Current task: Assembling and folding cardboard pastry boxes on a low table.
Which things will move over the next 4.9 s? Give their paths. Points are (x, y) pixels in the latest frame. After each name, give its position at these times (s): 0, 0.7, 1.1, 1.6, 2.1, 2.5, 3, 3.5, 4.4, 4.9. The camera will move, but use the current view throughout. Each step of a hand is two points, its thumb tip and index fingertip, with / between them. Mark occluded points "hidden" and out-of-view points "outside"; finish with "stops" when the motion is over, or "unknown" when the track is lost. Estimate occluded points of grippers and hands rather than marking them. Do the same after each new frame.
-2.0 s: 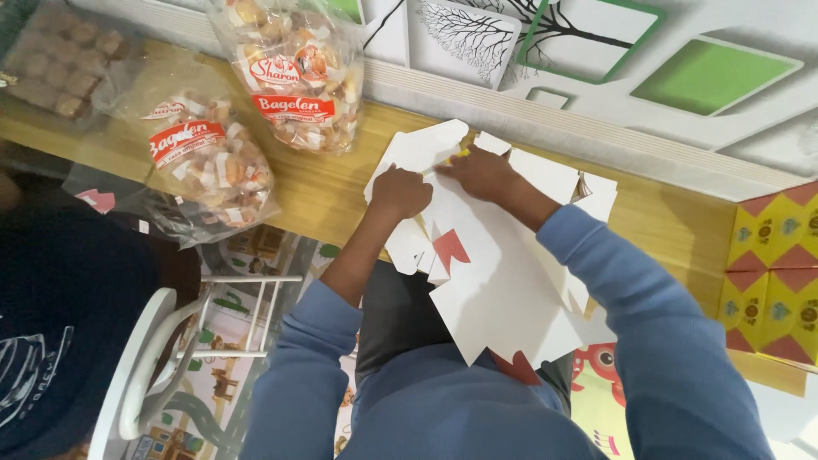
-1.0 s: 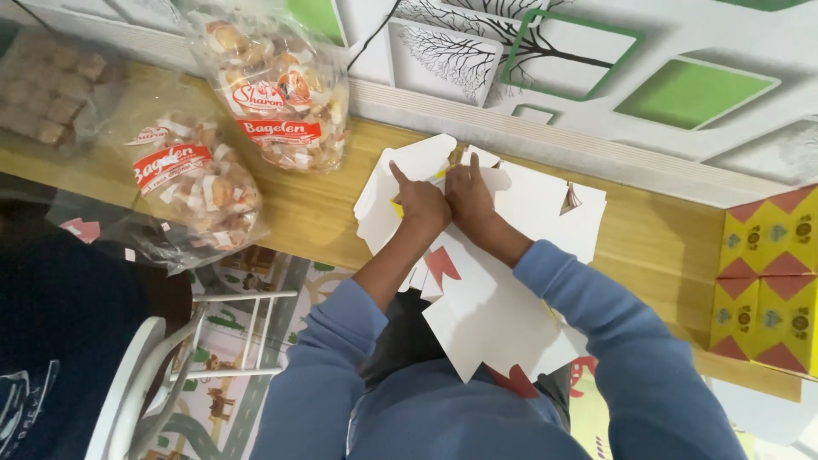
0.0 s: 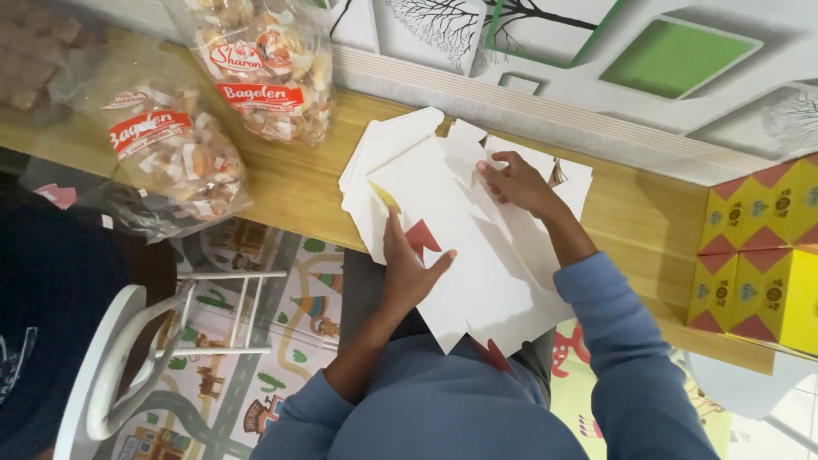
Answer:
white and yellow cardboard pastry box: (468, 238) (472, 218) (481, 217) (488, 220) (493, 224) (497, 225) (492, 235) (507, 224) (475, 256) (472, 275)
left hand: (453, 252)/(391, 207) (423, 232)/(377, 198) (418, 231)/(419, 202) (421, 228)/(421, 233) (429, 234)/(427, 242) (416, 217)/(416, 228) (408, 215)/(412, 215) (420, 216)/(417, 220) (409, 203)/(410, 198) (386, 208)/(408, 211)
right hand: (480, 164)/(496, 162) (539, 191)/(518, 159) (560, 196)/(555, 175) (538, 209)/(548, 190) (527, 201)/(543, 186) (545, 209)/(553, 188) (559, 236)/(559, 221) (621, 219)/(602, 186) (549, 299)/(492, 282) (506, 319)/(476, 316)

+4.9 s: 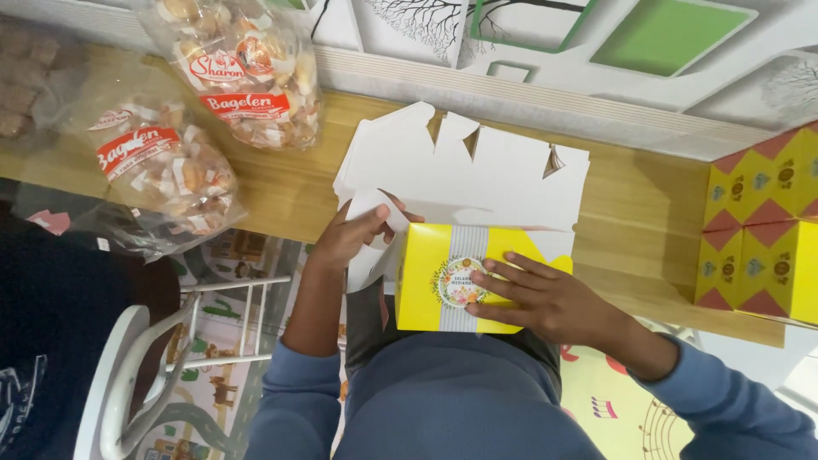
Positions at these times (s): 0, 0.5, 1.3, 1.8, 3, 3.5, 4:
white and yellow cardboard pastry box: (467, 271) (465, 242) (473, 204) (476, 215) (478, 210) (488, 191) (476, 193)
left hand: (376, 210)/(399, 211) (388, 182)/(398, 179) (503, 253)/(519, 232) (508, 247)/(489, 202) (508, 252)/(480, 200) (489, 220)/(485, 198) (430, 303)/(436, 247)
right hand: (504, 313)/(473, 312) (551, 237)/(524, 211) (535, 140)/(520, 126) (541, 179)/(516, 165) (557, 182)/(565, 151) (481, 299)/(472, 282) (483, 304)/(483, 261)

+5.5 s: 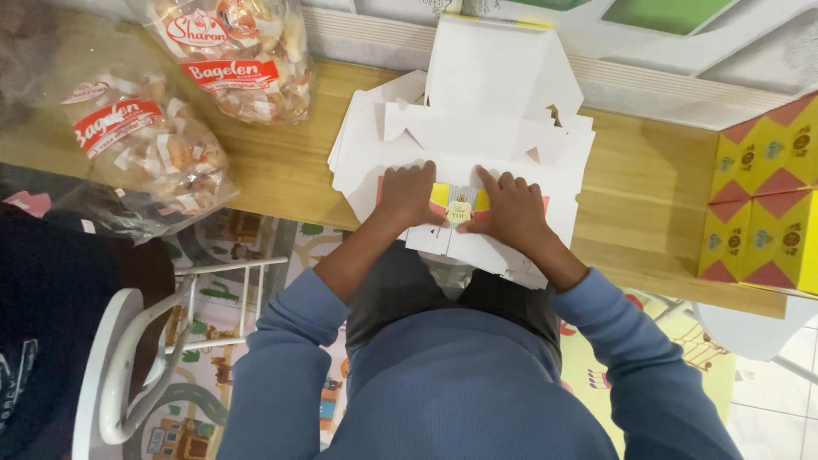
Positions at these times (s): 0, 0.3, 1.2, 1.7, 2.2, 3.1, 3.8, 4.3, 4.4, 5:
white and yellow cardboard pastry box: (476, 147) (474, 149) (459, 174) stops
left hand: (439, 220)/(429, 181) (416, 216)/(422, 180) (453, 302)/(482, 267) (423, 260)/(449, 228) (483, 216)/(472, 224) (486, 215)/(472, 230) (486, 218)/(473, 232) (488, 218)/(475, 231) (487, 219)/(479, 229) (487, 257)/(499, 234)
right hand: (464, 228)/(481, 169) (488, 230)/(494, 175) (588, 190)/(562, 169) (516, 295)/(505, 279) (535, 262)/(528, 251) (509, 236)/(511, 234) (508, 234)/(515, 235) (495, 240)/(499, 237) (496, 244)/(501, 238) (504, 268)/(560, 213)

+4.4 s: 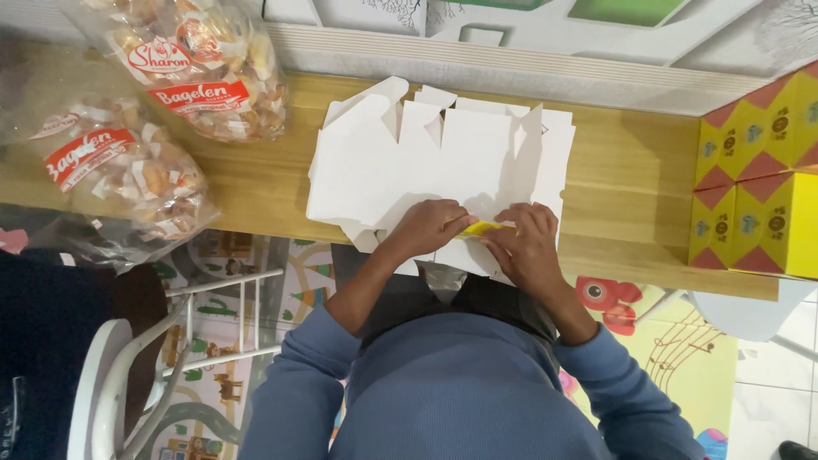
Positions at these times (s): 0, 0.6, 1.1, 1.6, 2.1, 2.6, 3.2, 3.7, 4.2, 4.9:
white and yellow cardboard pastry box: (435, 169) (434, 171) (426, 182) (431, 184) (431, 183) (428, 184) stops
left hand: (470, 217)/(464, 227) (474, 254)/(484, 230) (473, 250)/(479, 247) (453, 174)/(469, 108) (455, 171)/(473, 121) (469, 167)/(472, 169) (473, 152)/(474, 160) (470, 163)/(477, 163) (472, 154)/(476, 158) (470, 158)/(482, 151)
right hand: (482, 241)/(486, 234) (491, 264)/(542, 205) (515, 257)/(525, 213) (528, 132)/(553, 108) (545, 144)/(551, 115) (532, 141)/(524, 134) (525, 150)/(518, 143) (505, 159)/(500, 153) (493, 160)/(489, 161) (513, 164)/(509, 161)

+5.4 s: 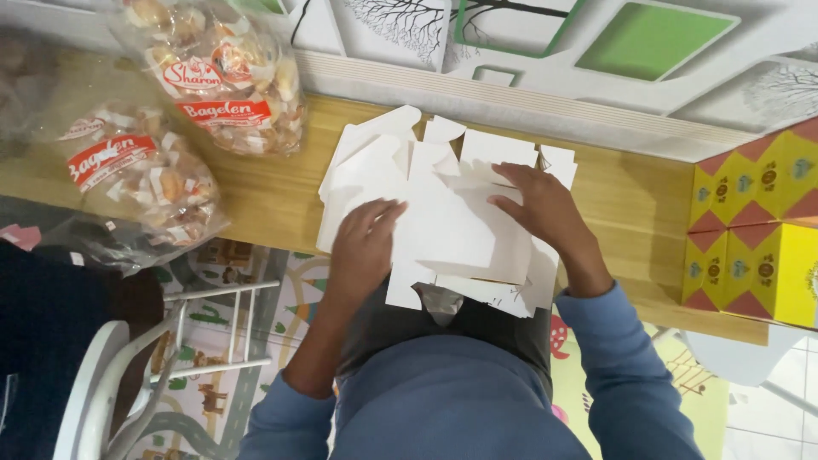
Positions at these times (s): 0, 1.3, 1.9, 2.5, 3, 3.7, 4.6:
white and yellow cardboard pastry box: (432, 220) (455, 214) (460, 213) (458, 212) (462, 211) (467, 210) (478, 219)
left hand: (388, 225)/(407, 201) (450, 284)/(449, 280) (459, 277)/(454, 272) (457, 278)/(452, 273) (462, 275)/(455, 275) (463, 273)/(460, 272) (474, 277)/(479, 275)
right hand: (499, 200)/(493, 169) (499, 286)/(496, 281) (490, 280)/(487, 272) (488, 274)/(489, 269) (485, 275)/(488, 271) (485, 273)/(488, 272) (481, 289)/(484, 281)

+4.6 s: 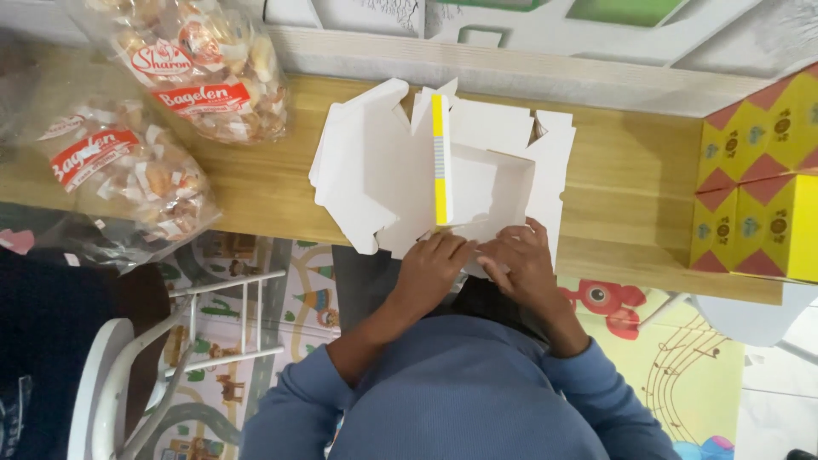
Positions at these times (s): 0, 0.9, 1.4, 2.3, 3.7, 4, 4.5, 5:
white and yellow cardboard pastry box: (470, 185) (462, 180) (445, 186) (442, 173) (434, 178) (432, 180) (446, 191) (482, 199)
left hand: (469, 245)/(473, 243) (377, 151)/(394, 136) (465, 239)/(464, 231) (456, 218)/(464, 215) (454, 217)/(460, 217) (452, 208)/(455, 203) (474, 246)/(480, 225) (450, 226)/(414, 183)
right hand: (477, 257)/(480, 249) (529, 215)/(541, 213) (505, 255)/(496, 230) (486, 227)/(481, 226) (466, 235)/(468, 226) (490, 248)/(489, 218) (475, 240)/(496, 197) (512, 206)/(529, 171)

